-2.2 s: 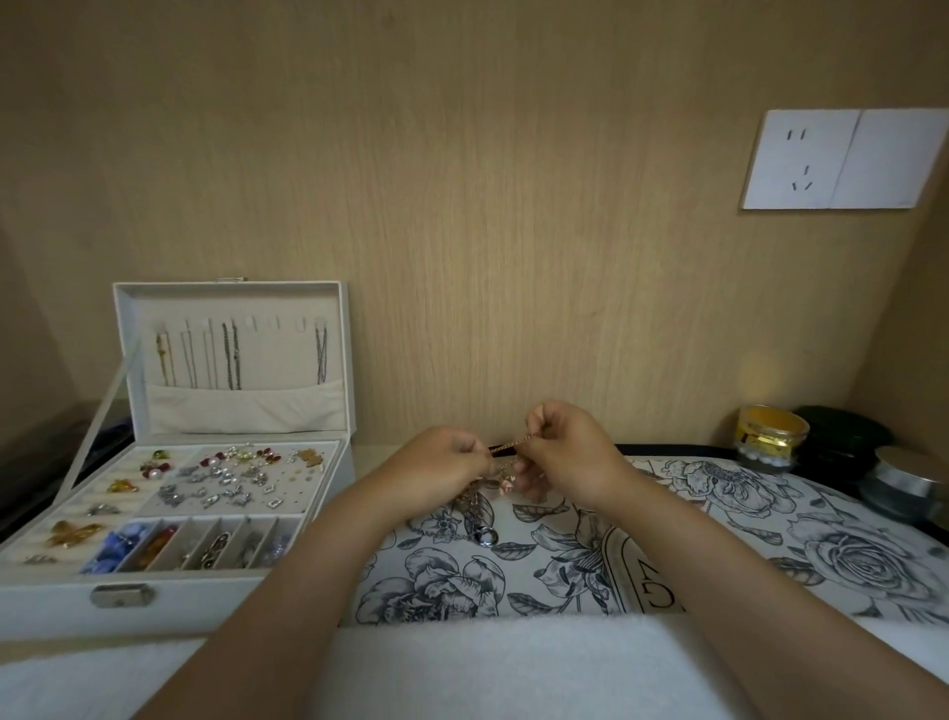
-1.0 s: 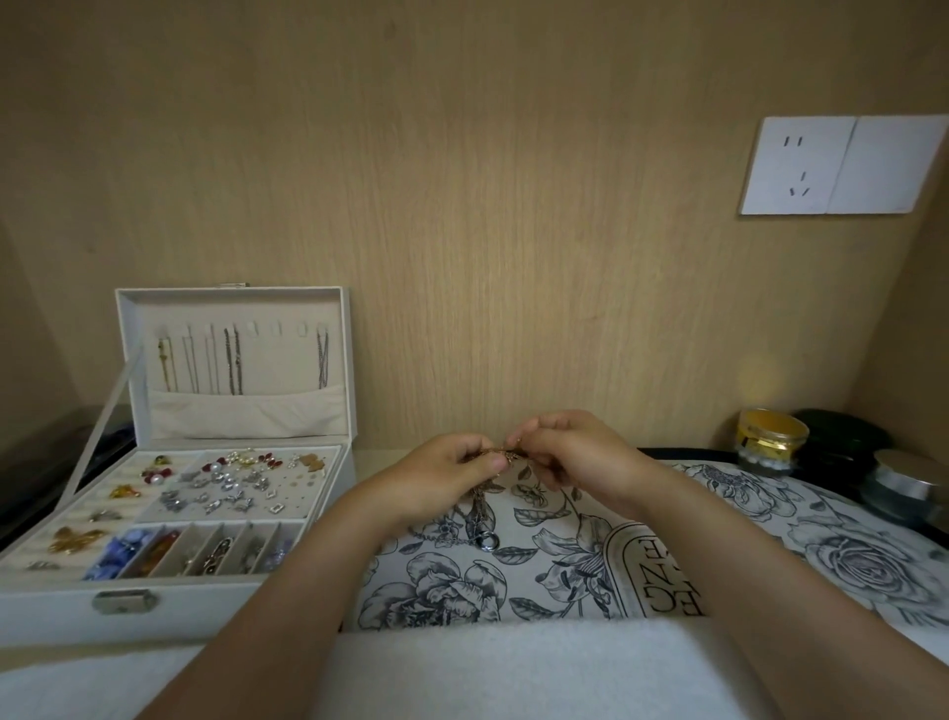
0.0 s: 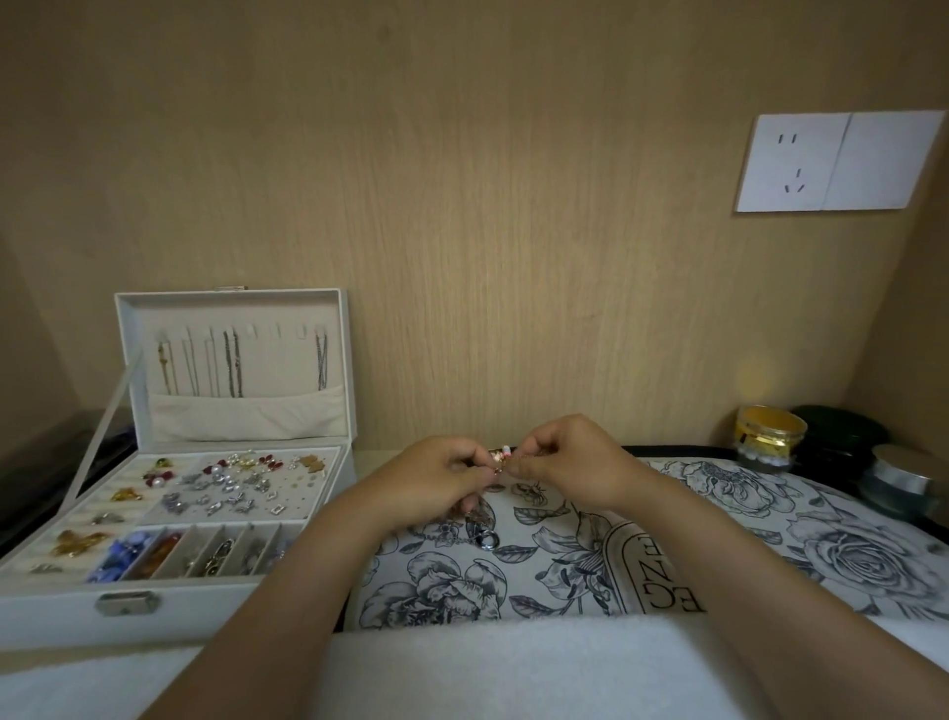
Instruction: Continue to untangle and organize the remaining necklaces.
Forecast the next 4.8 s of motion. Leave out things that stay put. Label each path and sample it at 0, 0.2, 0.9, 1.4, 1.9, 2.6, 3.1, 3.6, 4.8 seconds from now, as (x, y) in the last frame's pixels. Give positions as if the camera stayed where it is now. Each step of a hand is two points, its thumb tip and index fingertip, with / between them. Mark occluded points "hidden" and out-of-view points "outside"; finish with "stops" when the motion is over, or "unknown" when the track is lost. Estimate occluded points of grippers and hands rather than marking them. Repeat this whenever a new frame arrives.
tangled bunch of silver and gold necklaces: (495, 478) (491, 492) (492, 493) (490, 492) (496, 481) (518, 478) (520, 461) (500, 493) (497, 488)
left hand: (495, 469)/(498, 480) (491, 484)/(491, 495) (471, 473)/(488, 467) (481, 465)/(500, 465) (496, 471)/(488, 482) (499, 471)/(505, 465) (534, 480)/(513, 452) (493, 473)/(485, 478) (501, 472)/(494, 443)
right hand: (507, 468)/(512, 474) (518, 457)/(510, 437) (554, 465)/(557, 479) (504, 480)/(480, 475) (523, 432)/(518, 446) (520, 431)/(509, 442) (520, 421)/(516, 426) (519, 459)/(519, 467) (512, 488)/(506, 462)

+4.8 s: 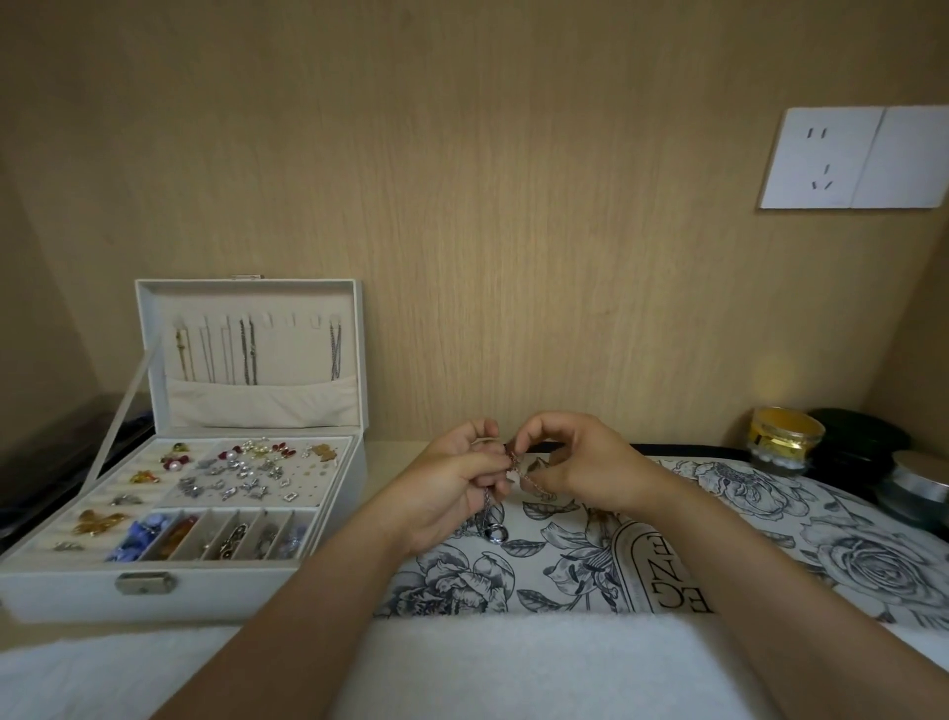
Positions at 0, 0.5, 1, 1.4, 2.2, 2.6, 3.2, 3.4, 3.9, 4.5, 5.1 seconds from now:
tangled bunch of silver and gold necklaces: (507, 482) (504, 471) (511, 476) (506, 472) (508, 475) (502, 484) (510, 483) (505, 490) (507, 487) (497, 466) (486, 489)
left hand: (511, 466)/(505, 437) (494, 460)/(504, 444) (503, 449)/(506, 449) (482, 436)/(492, 444) (515, 462)/(513, 446) (476, 446)/(493, 463) (442, 404)/(456, 421) (446, 408)/(455, 421) (509, 459)/(521, 453) (493, 426)/(498, 434) (460, 443)/(474, 448)
right hand: (522, 483)/(516, 457) (515, 456)/(508, 448) (527, 441)/(526, 453) (534, 451)/(536, 466) (512, 438)/(512, 468) (508, 473)/(508, 473) (515, 466)/(520, 464) (516, 461)/(517, 474) (501, 449)/(505, 458) (498, 425)/(493, 423) (503, 470)/(501, 471)

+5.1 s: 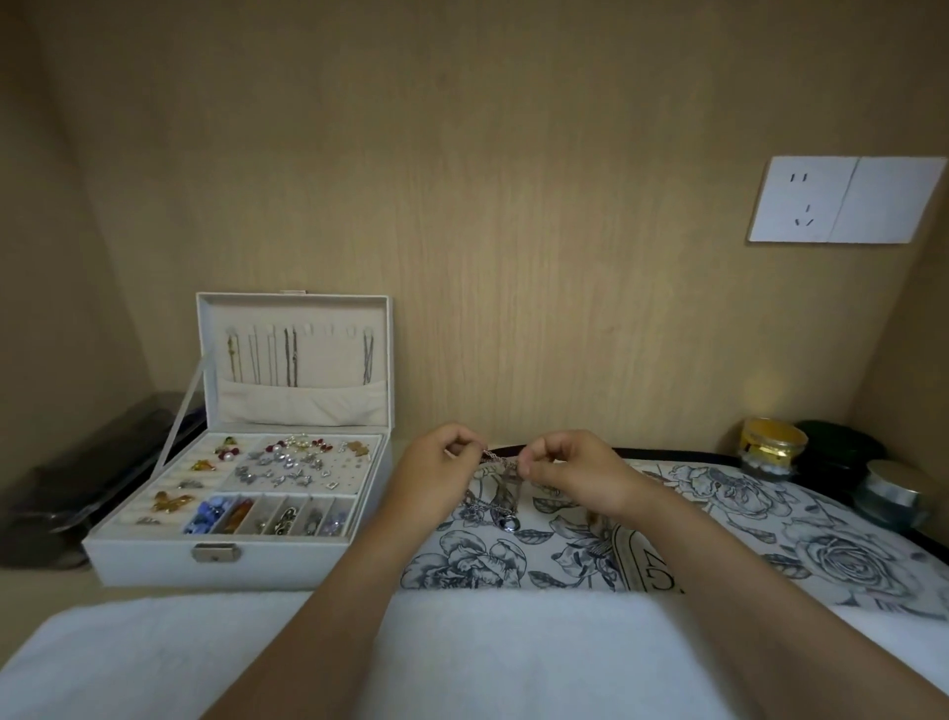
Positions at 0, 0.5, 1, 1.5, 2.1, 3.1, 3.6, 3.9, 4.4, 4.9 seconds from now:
left hand: (479, 443)/(492, 447) (495, 463)/(500, 471) (513, 457)/(516, 459) (508, 443)/(504, 456) (481, 403)/(481, 426) (495, 436)/(489, 449) (511, 463)/(521, 471) (491, 440)/(494, 450) (493, 434)/(493, 454) (487, 437)/(486, 462)
right hand: (517, 467)/(515, 468) (518, 481)/(513, 466) (514, 468)/(513, 467) (512, 457)/(530, 480) (517, 474)/(513, 468) (538, 454)/(532, 458) (545, 447)/(538, 452) (527, 459)/(522, 455) (503, 455)/(498, 454) (524, 429)/(542, 470)

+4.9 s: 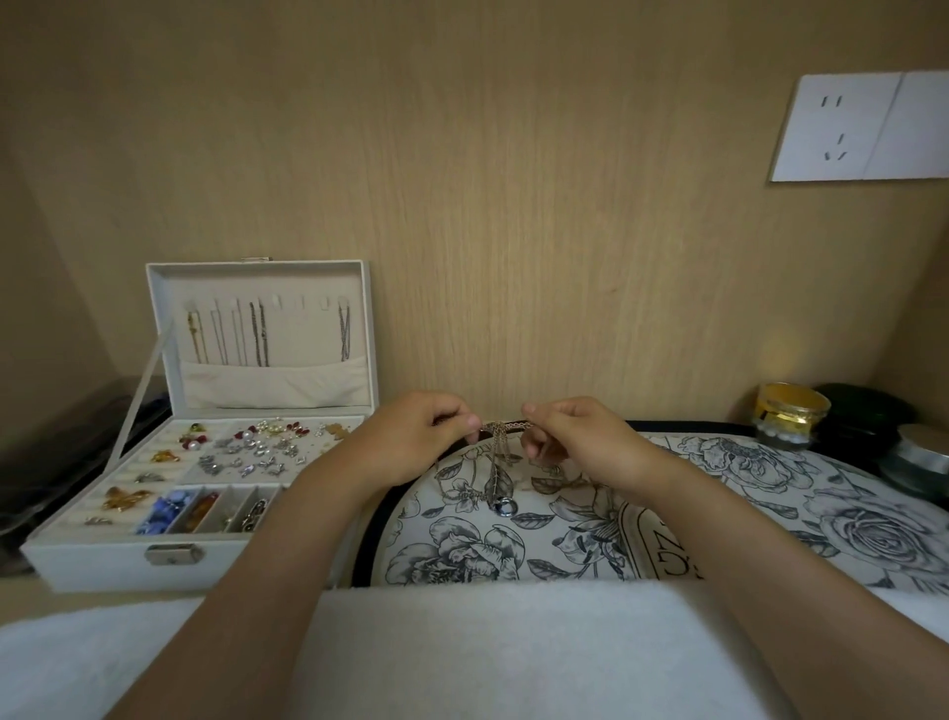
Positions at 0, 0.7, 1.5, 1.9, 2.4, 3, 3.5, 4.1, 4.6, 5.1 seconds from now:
tangled bunch of silver and gold necklaces: (501, 450) (476, 468) (474, 475) (492, 484) (518, 499) (518, 480) (514, 489) (506, 496) (496, 501) (492, 497)
left hand: (478, 414)/(478, 441) (436, 423)/(435, 420) (523, 566)/(516, 574) (519, 506)/(466, 507) (475, 526)/(470, 540) (438, 444)/(452, 432) (500, 517)/(499, 515) (490, 471)/(504, 469) (466, 451)/(473, 447) (484, 482)/(492, 475)
right hand: (519, 403)/(540, 448) (532, 437)/(520, 408) (568, 465)/(567, 471) (503, 479)/(499, 466) (570, 477)/(573, 477) (565, 484)/(550, 485) (539, 499)/(545, 497) (520, 486)/(503, 483) (502, 496)/(507, 502) (505, 491)/(496, 486)

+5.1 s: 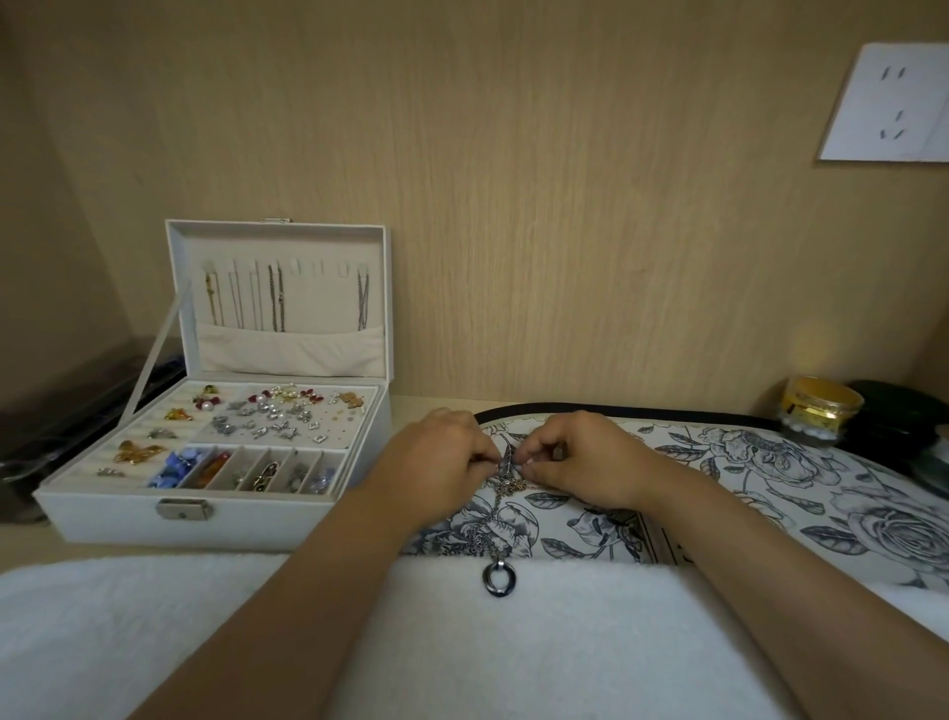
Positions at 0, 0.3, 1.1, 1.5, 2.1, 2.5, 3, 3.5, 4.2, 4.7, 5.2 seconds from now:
tangled bunch of silver and gold necklaces: (506, 475) (505, 482) (508, 455) (515, 456) (518, 444) (543, 447) (532, 442) (519, 443) (513, 439) (518, 440) (520, 421)
left hand: (498, 459)/(507, 453) (489, 441)/(492, 445) (474, 406)/(483, 412) (510, 445)/(509, 432) (435, 386)/(450, 404) (476, 420)/(486, 418) (521, 429)/(539, 431) (508, 420)/(526, 418) (501, 413)/(513, 407) (510, 408)/(525, 400) (481, 411)/(515, 405)
right hand: (520, 470)/(511, 464) (530, 480)/(502, 475) (530, 425)/(532, 438) (544, 421)/(547, 440) (554, 404)/(564, 429) (557, 391)/(556, 408) (556, 394)/(556, 402) (547, 435)/(535, 438) (545, 417)/(537, 438) (499, 449)/(524, 463) (571, 385)/(602, 390)

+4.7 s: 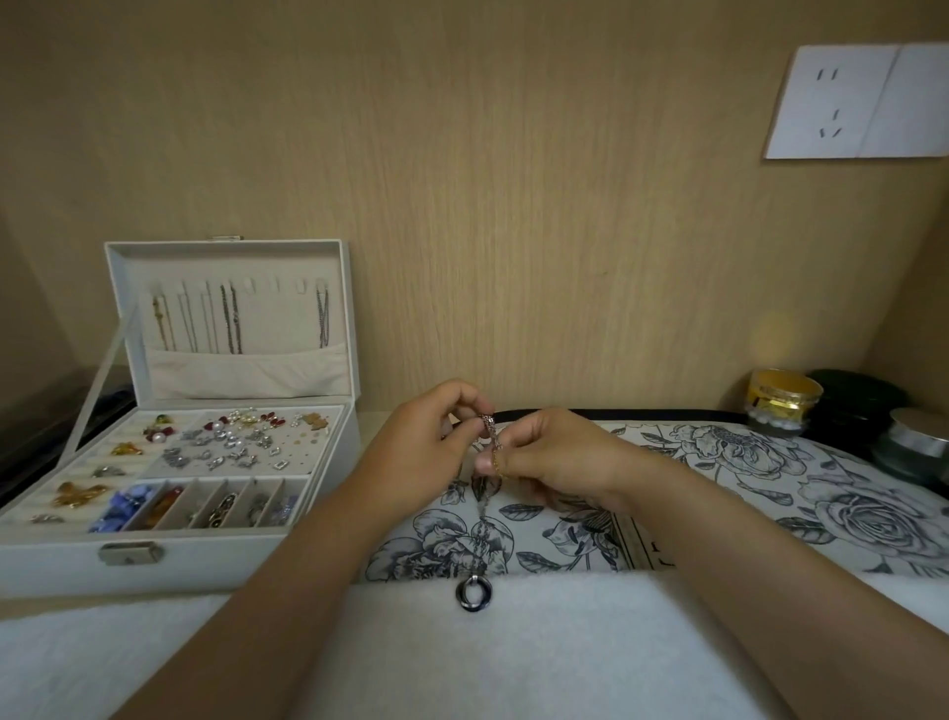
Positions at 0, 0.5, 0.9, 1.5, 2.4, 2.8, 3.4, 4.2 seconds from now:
tangled bunch of silver and gold necklaces: (488, 453) (490, 433) (492, 431) (497, 452) (540, 456) (519, 469) (506, 457) (493, 458)
left hand: (479, 420)/(493, 411) (450, 425)/(485, 416) (483, 422)/(489, 426) (485, 435)/(504, 450) (527, 470)/(543, 457) (463, 499)/(483, 531) (502, 445)/(510, 431) (490, 433)/(490, 419)
right hand: (468, 463)/(495, 477) (540, 393)/(570, 396) (565, 388)/(566, 402) (522, 439)/(487, 418) (525, 419)/(521, 427) (537, 417)/(530, 441) (538, 400)/(537, 419) (500, 437)/(495, 435)

